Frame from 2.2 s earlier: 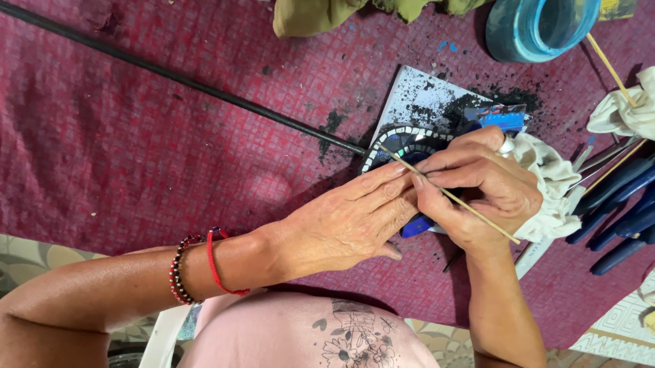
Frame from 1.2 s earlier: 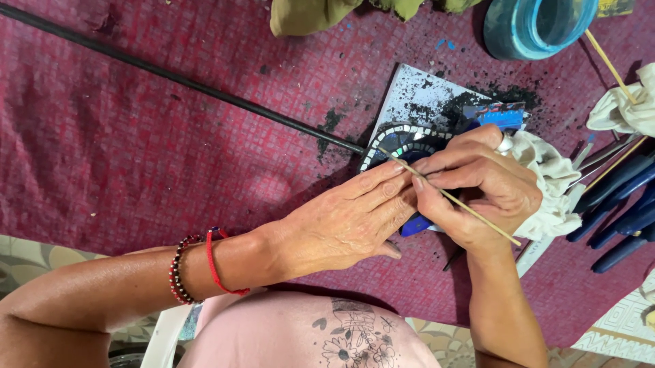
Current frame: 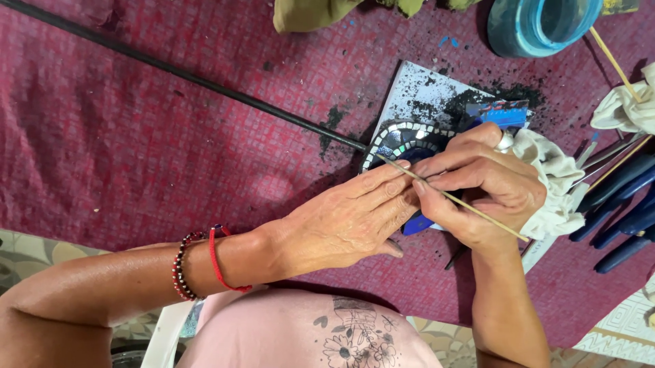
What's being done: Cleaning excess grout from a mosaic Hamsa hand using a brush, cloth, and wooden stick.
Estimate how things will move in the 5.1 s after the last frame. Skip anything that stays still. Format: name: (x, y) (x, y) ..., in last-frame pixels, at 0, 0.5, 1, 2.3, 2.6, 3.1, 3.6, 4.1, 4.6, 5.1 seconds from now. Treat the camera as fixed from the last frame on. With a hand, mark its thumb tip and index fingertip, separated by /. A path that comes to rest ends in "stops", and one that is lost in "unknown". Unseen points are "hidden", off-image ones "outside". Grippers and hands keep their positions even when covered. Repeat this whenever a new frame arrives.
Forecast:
left hand: (403, 255)/(424, 192) (401, 257)/(427, 191) (400, 256)/(426, 191) (405, 268)/(435, 209) (402, 265)/(430, 204) (399, 265)/(425, 203) stops
right hand: (412, 173)/(431, 186) (413, 173)/(430, 186) (413, 172)/(430, 184) (415, 174)/(430, 186) (411, 176)/(428, 188) (413, 188)/(428, 194) (405, 186)/(424, 198) (406, 186)/(427, 199) (405, 194)/(428, 202) (402, 189)/(424, 200)

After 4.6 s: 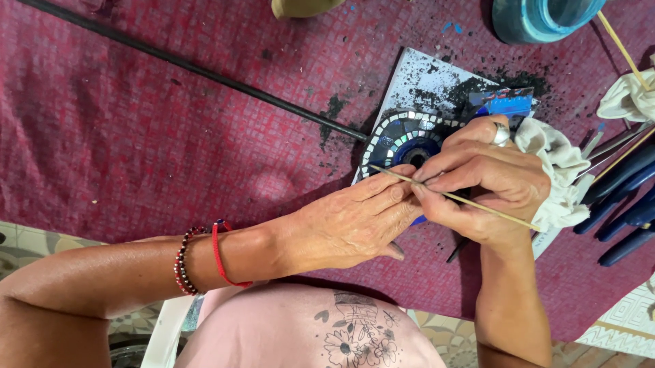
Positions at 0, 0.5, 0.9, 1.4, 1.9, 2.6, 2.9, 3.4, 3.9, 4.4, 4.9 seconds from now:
thin wooden stick: (453, 197) (451, 193) (451, 198) (454, 196) (453, 195) (457, 187) (453, 197) (450, 201) (450, 198) (452, 197) (463, 182)
right hand: (408, 183)/(432, 191) (405, 178)/(428, 189) (405, 181)/(425, 190) (406, 179)/(428, 191) (406, 179)/(431, 189) (422, 161)/(439, 176) (415, 172)/(432, 188) (409, 177)/(429, 194) (410, 179)/(429, 193) (409, 177)/(428, 190) (429, 153)/(447, 168)

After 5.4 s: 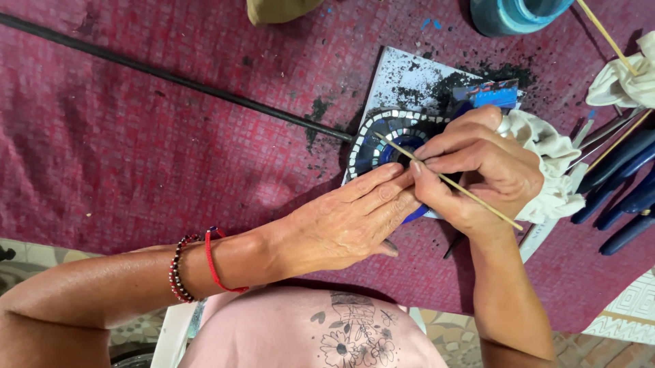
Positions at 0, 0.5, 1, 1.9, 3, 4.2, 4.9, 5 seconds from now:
thin wooden stick: (448, 181) (454, 182) (446, 180) (454, 184) (460, 187) (461, 181) (468, 184) (459, 191)
right hand: (412, 157)/(430, 172) (414, 157)/(433, 172) (412, 156)/(427, 171) (411, 158)/(431, 171) (419, 159)/(439, 172) (425, 151)/(446, 171) (424, 153)/(444, 172) (418, 160)/(440, 173)

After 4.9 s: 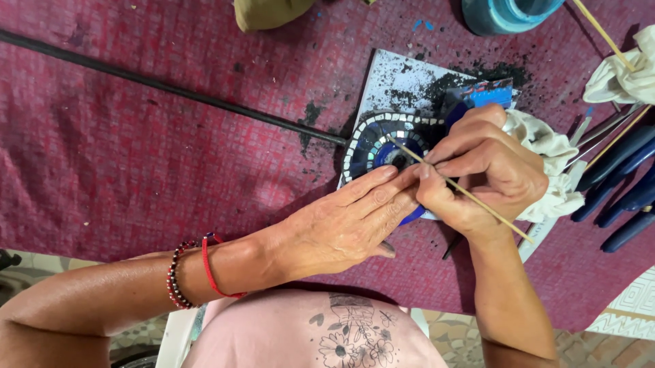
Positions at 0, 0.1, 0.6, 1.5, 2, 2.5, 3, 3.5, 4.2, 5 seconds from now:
thin wooden stick: (460, 188) (450, 195) (452, 195) (435, 198) (424, 194) (449, 195) (498, 128) (519, 114) (490, 114) (471, 109)
left hand: (397, 255)/(422, 193) (396, 255)/(421, 193) (397, 254)/(420, 194) (407, 239)/(405, 206) (406, 238)/(407, 210) (406, 235)/(417, 198) (413, 234)/(412, 177) (397, 257)/(422, 175) (394, 251)/(424, 175) (394, 244)/(423, 175)
right hand: (415, 158)/(435, 176) (409, 165)/(432, 178) (414, 157)/(432, 171) (409, 169)/(423, 186) (407, 166)/(418, 184) (434, 164)/(446, 184) (486, 120)/(504, 109) (549, 109)/(566, 98) (498, 104)/(553, 104) (479, 101)/(533, 97)

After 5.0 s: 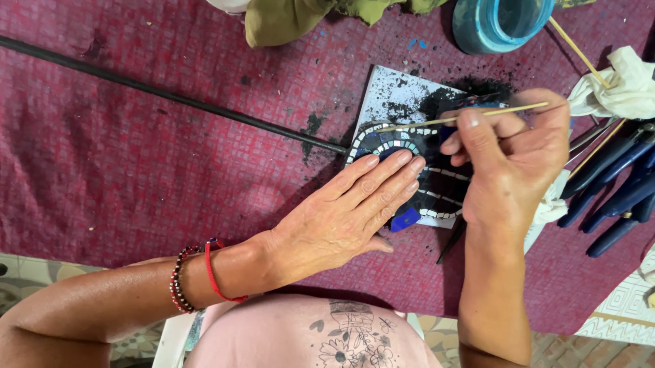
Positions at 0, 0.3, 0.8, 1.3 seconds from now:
thin wooden stick: (463, 118) (476, 117) (459, 118) (478, 117)
right hand: (470, 110)/(519, 107) (484, 111)/(533, 103) (461, 112)/(512, 109) (484, 112)/(534, 107)

